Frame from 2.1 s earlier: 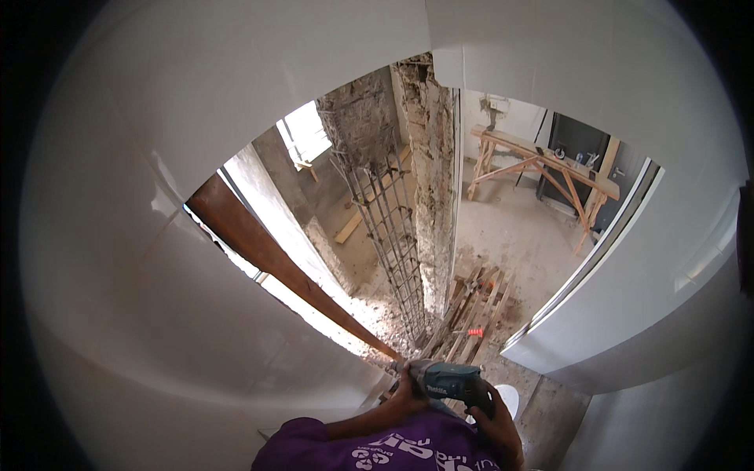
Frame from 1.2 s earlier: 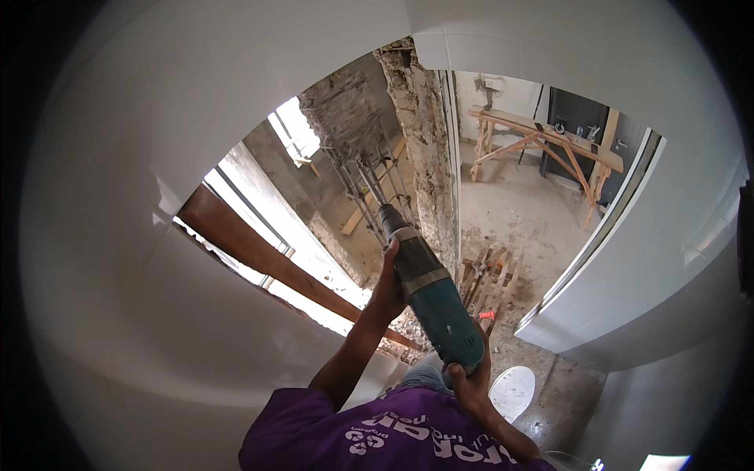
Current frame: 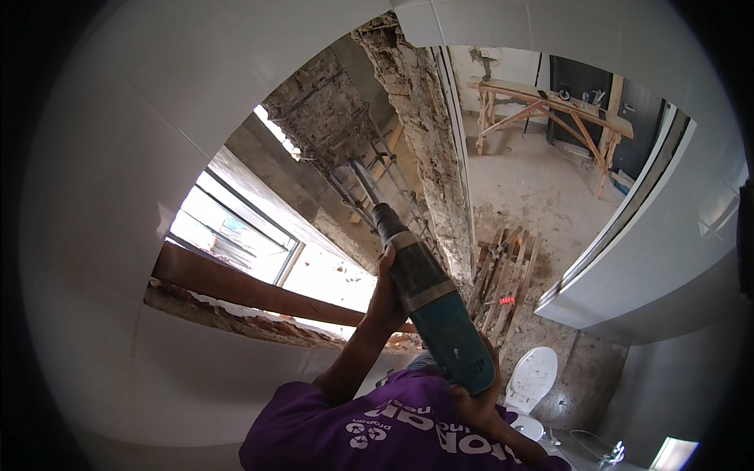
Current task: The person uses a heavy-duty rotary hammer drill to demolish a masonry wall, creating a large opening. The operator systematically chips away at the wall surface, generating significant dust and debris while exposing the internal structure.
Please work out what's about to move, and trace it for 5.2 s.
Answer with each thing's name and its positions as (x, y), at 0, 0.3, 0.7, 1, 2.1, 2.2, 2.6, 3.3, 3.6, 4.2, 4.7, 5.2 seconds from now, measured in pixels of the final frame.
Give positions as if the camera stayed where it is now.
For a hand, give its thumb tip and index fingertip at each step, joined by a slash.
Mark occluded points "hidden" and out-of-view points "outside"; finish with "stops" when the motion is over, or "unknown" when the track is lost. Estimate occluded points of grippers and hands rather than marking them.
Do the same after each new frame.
teal rotary hammer drill: (429, 297) (439, 284) (456, 259) (453, 255) (453, 303) (454, 316) (426, 317) (363, 312) (365, 311) (410, 309) (433, 311) (437, 303)
left hand: (388, 247)/(421, 249) (391, 237)/(427, 237) (396, 220)/(442, 220) (391, 215)/(442, 215) (408, 261)/(442, 258) (411, 270)/(442, 269) (382, 273)/(420, 274) (340, 267)/(383, 258) (338, 268)/(385, 259) (368, 264)/(403, 270) (391, 263)/(419, 267) (403, 261)/(419, 267)
right hand: (450, 387)/(484, 334) (470, 378)/(499, 321) (499, 356)/(522, 295) (499, 353)/(523, 292) (488, 385)/(513, 330) (488, 404)/(510, 349) (447, 419)/(479, 363) (372, 405)/(382, 366) (375, 405)/(383, 364) (420, 403)/(451, 355) (452, 388)/(472, 342) (466, 367)/(471, 331)

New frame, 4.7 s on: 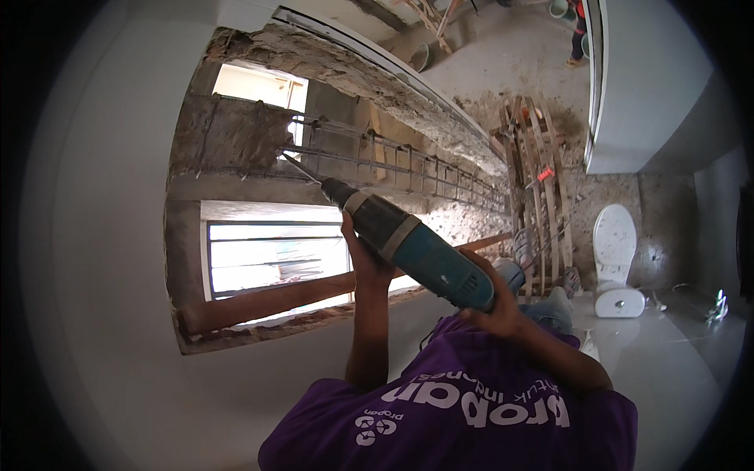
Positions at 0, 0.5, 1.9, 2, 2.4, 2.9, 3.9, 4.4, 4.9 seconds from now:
teal rotary hammer drill: (404, 239) (418, 226) (444, 250) (442, 258) (373, 264) (350, 261) (357, 285) (338, 266) (319, 285)
left hand: (343, 216)/(377, 202) (361, 206)/(390, 200) (379, 222)/(411, 205) (372, 226)/(405, 207) (312, 234)/(350, 207) (305, 227)/(335, 208) (302, 247)/(336, 223) (290, 233)/(325, 207) (301, 237)/(320, 211)
right hand: (461, 312)/(466, 251) (478, 280)/(474, 235) (523, 341)/(538, 278) (511, 354)/(535, 282) (442, 365)/(462, 292) (405, 367)/(415, 297) (422, 392)/(427, 320) (407, 382)/(405, 306) (374, 393)/(339, 343)

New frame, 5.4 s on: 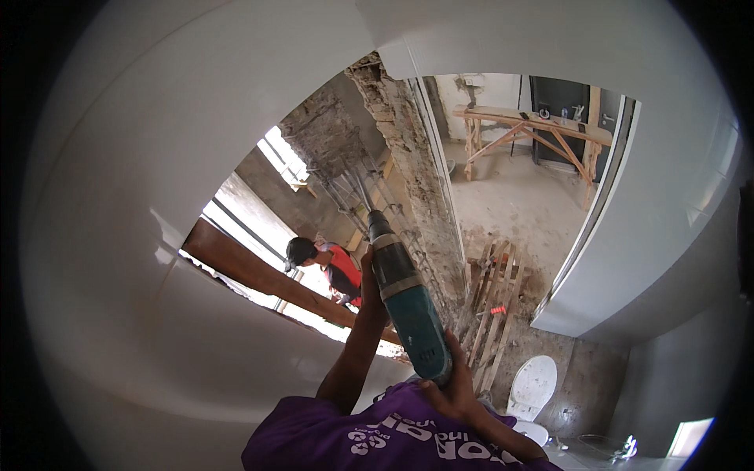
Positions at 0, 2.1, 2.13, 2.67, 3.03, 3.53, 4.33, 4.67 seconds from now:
teal rotary hammer drill: (403, 290) (394, 246) (394, 246) (407, 217) (429, 250) (426, 272) (408, 237) (409, 218)
left hand: (368, 247)/(402, 250) (365, 211)/(392, 214) (365, 211)/(392, 214) (371, 188)/(402, 189) (396, 219)/(422, 223) (386, 226)/(416, 231) (370, 199)/(397, 203) (368, 186)/(398, 189)
right hand: (420, 382)/(452, 329) (403, 329)/(438, 280) (403, 328)/(438, 279) (419, 283)/(449, 238) (452, 315)/(474, 277) (442, 360)/(473, 314) (416, 323)/(453, 273) (421, 302)/(458, 250)

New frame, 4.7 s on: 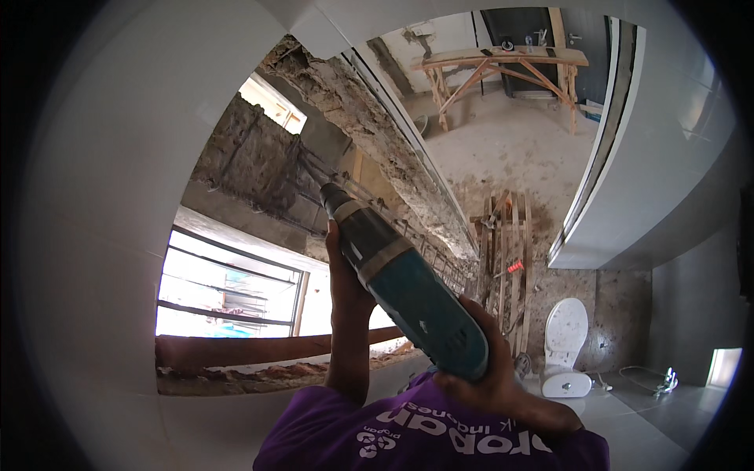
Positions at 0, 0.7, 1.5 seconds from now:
teal rotary hammer drill: (391, 265) (356, 224) (450, 312)
left hand: (325, 228)/(366, 214) (319, 195)/(349, 186) (384, 270)/(418, 259)
right hand: (434, 381)/(468, 298) (382, 295)/(402, 227) (512, 398)/(525, 336)

